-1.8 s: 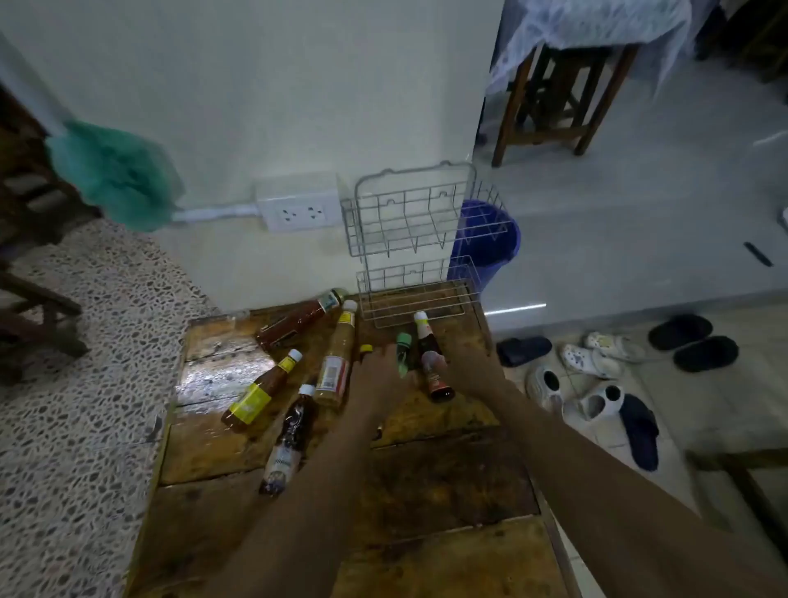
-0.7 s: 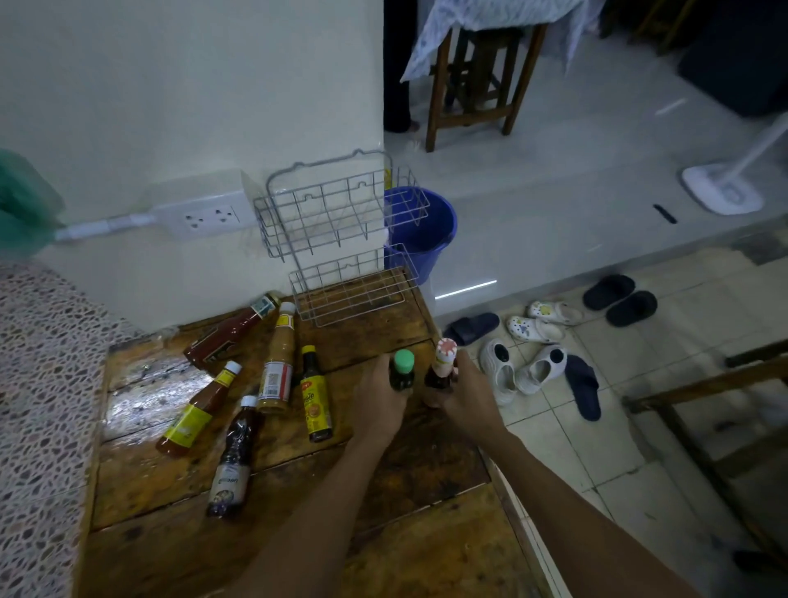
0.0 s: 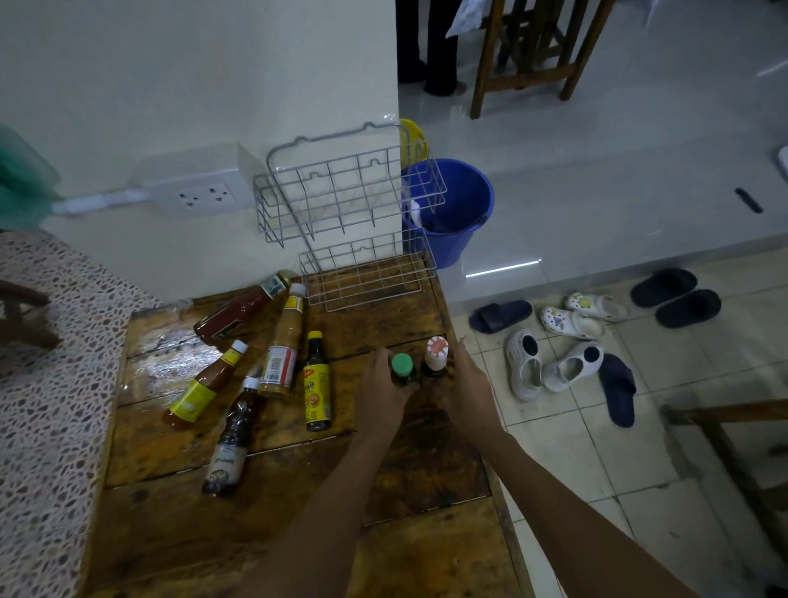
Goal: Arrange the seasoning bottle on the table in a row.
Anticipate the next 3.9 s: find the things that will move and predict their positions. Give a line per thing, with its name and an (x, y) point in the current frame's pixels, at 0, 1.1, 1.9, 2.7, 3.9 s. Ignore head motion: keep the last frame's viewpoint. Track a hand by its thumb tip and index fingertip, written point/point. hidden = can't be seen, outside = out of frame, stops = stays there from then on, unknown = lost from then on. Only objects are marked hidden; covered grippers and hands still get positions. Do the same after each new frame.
dark bottle with yellow cap and label: (316, 382) (316, 382) (392, 448) (447, 413) (437, 406)
dark bottle with white cap: (233, 440) (239, 422) (340, 435) (408, 410) (410, 406)
small orange sauce bottle with yellow label: (203, 388) (203, 388) (203, 388) (203, 388) (215, 373)
left hand: (420, 386)/(399, 366) (252, 433)/(226, 411) (363, 450)/(343, 419) (423, 423)/(400, 391) (219, 389)/(205, 366)
right hand: (425, 380)/(437, 356) (293, 381)/(331, 357) (388, 459)/(409, 426) (439, 428)/(450, 397) (261, 345)/(302, 339)

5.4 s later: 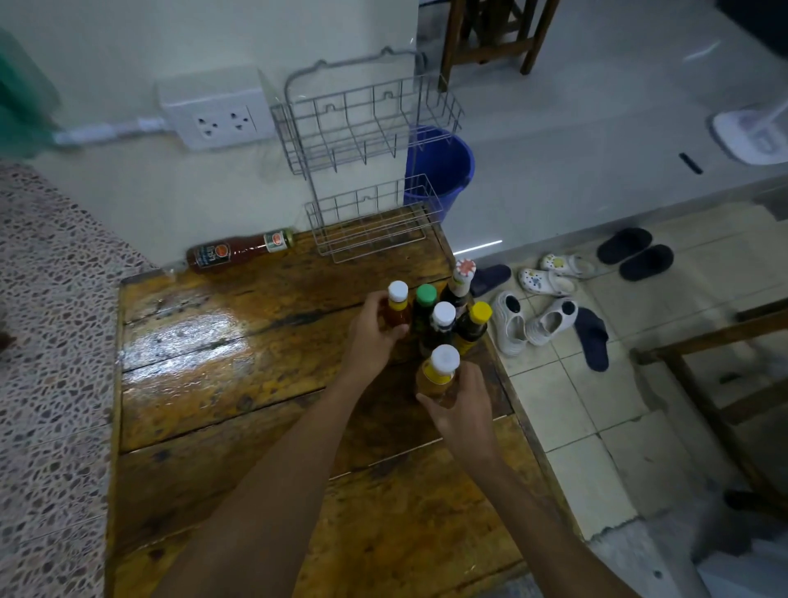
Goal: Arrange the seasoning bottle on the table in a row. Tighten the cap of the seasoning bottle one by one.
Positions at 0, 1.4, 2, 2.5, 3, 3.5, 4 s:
red ketchup bottle with gold cap: (235, 250) (232, 245) (248, 272) (253, 373) (266, 483) (312, 522) (285, 478)
left hand: (407, 327)/(390, 295) (229, 280)/(214, 245) (244, 302)/(231, 270) (275, 406)/(266, 359) (308, 496)/(294, 449) (333, 547)/(311, 514) (298, 502)/(279, 460)
right hand: (419, 399)/(443, 367) (258, 281)/(282, 277) (256, 264)/(270, 263) (262, 354)/(297, 323) (282, 419)/(305, 414) (329, 453)/(348, 449) (301, 423)/(326, 404)

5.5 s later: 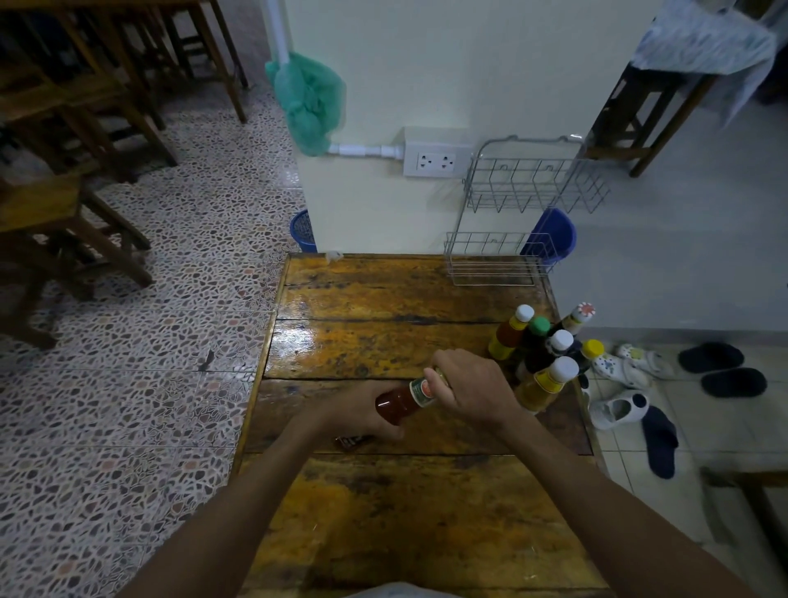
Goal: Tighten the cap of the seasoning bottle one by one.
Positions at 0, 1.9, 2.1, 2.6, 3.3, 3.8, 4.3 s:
tall amber sauce bottle: (542, 387) (542, 387) (542, 387) (530, 401) (472, 408) (400, 427) (412, 393)
red ketchup bottle with gold cap: (393, 406) (294, 337) (301, 342) stops
left hand: (405, 436)/(415, 397) (298, 338)/(307, 329) (320, 357)/(298, 347) (559, 417)/(539, 374) (503, 416)/(502, 381) (435, 428)/(428, 392) (438, 415)/(419, 381)
right hand: (428, 366)/(440, 376) (288, 338)/(299, 315) (312, 346)/(322, 322) (539, 369)/(545, 364) (493, 372)/(504, 368) (443, 366)/(462, 387) (441, 317)/(455, 345)

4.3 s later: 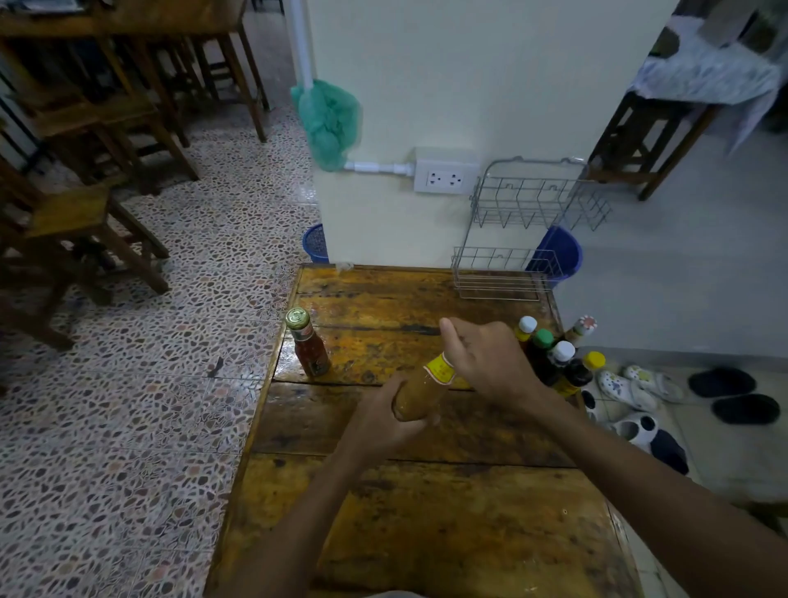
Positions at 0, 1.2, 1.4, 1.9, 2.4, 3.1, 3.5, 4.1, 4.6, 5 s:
dark bottle with white cap: (550, 366) (550, 366) (550, 366) (550, 366) (550, 366) (550, 366) (550, 366) (550, 366) (541, 375) (532, 382)
tall amber sauce bottle: (416, 395) (413, 405) (413, 408) (396, 410) (354, 405) (294, 376) (299, 371) stops
left hand: (441, 416)/(423, 383) (428, 431)/(421, 396) (426, 432)/(417, 399) (405, 431)/(394, 392) (375, 422)/(357, 404) (304, 380)/(302, 363) (312, 375)/(307, 361) (414, 412)/(370, 401) (565, 382)/(547, 360) (567, 397)/(546, 364)
right hand: (446, 320)/(458, 347) (445, 355)/(468, 363) (448, 346)/(469, 369) (436, 350)/(441, 383) (367, 351)/(380, 366) (293, 370)/(291, 343) (302, 370)/(300, 340) (484, 368)/(483, 345) (571, 372)/(567, 346) (559, 377)/(554, 358)

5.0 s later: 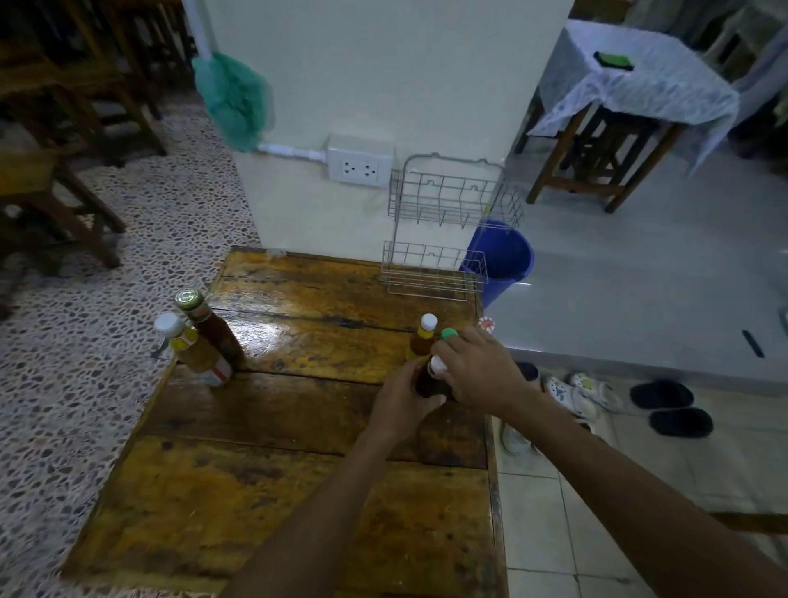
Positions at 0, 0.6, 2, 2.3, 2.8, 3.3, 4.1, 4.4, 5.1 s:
dark bottle with yellow cap and label: (466, 376) (466, 376) (466, 376) (466, 376) (466, 376) (466, 376) (466, 376) (467, 384) (405, 396)
dark bottle with white cap: (430, 380) (371, 391) (268, 411) (237, 409) (189, 382) stops
left hand: (447, 395)/(436, 362) (387, 412)/(385, 383) (270, 434)/(269, 400) (248, 415)/(235, 388) (214, 381)/(191, 368) (214, 384)/(189, 368) (407, 422)/(393, 401) (466, 410)/(446, 375) (422, 413)/(414, 381)
right hand: (441, 375)/(441, 356) (374, 349)/(401, 366) (281, 375)/(295, 390) (223, 379)/(254, 401) (219, 391)/(226, 381) (264, 399)/(271, 395) (465, 359)/(475, 347) (467, 374)/(476, 358) (404, 367)/(422, 366)

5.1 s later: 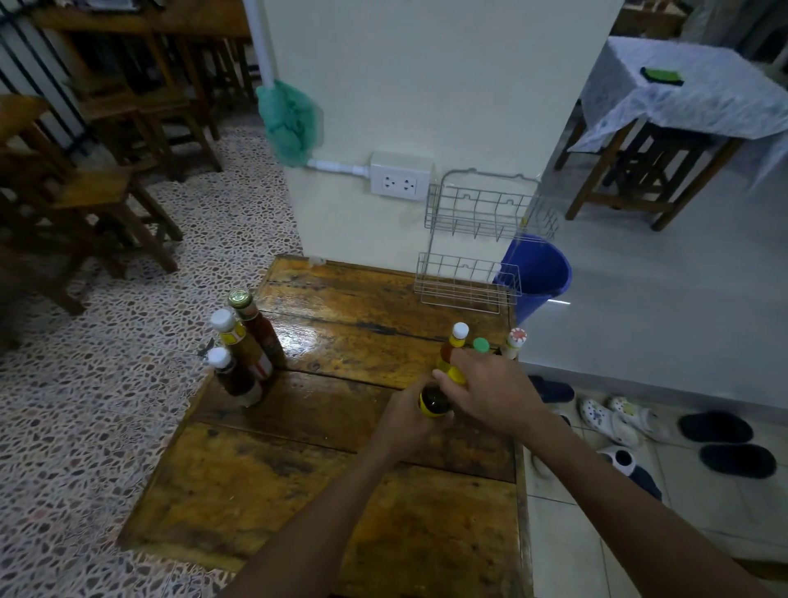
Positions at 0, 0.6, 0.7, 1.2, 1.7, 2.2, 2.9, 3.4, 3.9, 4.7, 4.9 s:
dark bottle with red-and-white cap: (511, 346) (511, 346) (511, 346) (511, 346) (511, 346) (511, 346) (511, 346) (511, 346) (511, 346) (513, 384) (507, 403)
dark bottle with yellow cap and label: (436, 399) (353, 428) (339, 423) (317, 425) (301, 422) (240, 416) (219, 404) (225, 408) (229, 403) stops
left hand: (452, 417)/(445, 386) (357, 436)/(346, 418) (347, 435)/(339, 409) (319, 441)/(316, 412) (312, 443)/(307, 417) (265, 434)/(253, 413) (240, 416)/(233, 399) (252, 434)/(236, 422) (373, 412)/(359, 404) (502, 405)/(493, 396) (529, 427)/(503, 391)
right hand: (436, 370)/(453, 371) (380, 395)/(388, 407) (358, 384)/(371, 397) (350, 397)/(356, 413) (328, 384)/(343, 411) (232, 403)/(259, 409) (234, 422)/(226, 385) (252, 424)/(249, 388) (444, 362)/(451, 340) (519, 371)/(524, 364) (522, 354)/(532, 365)

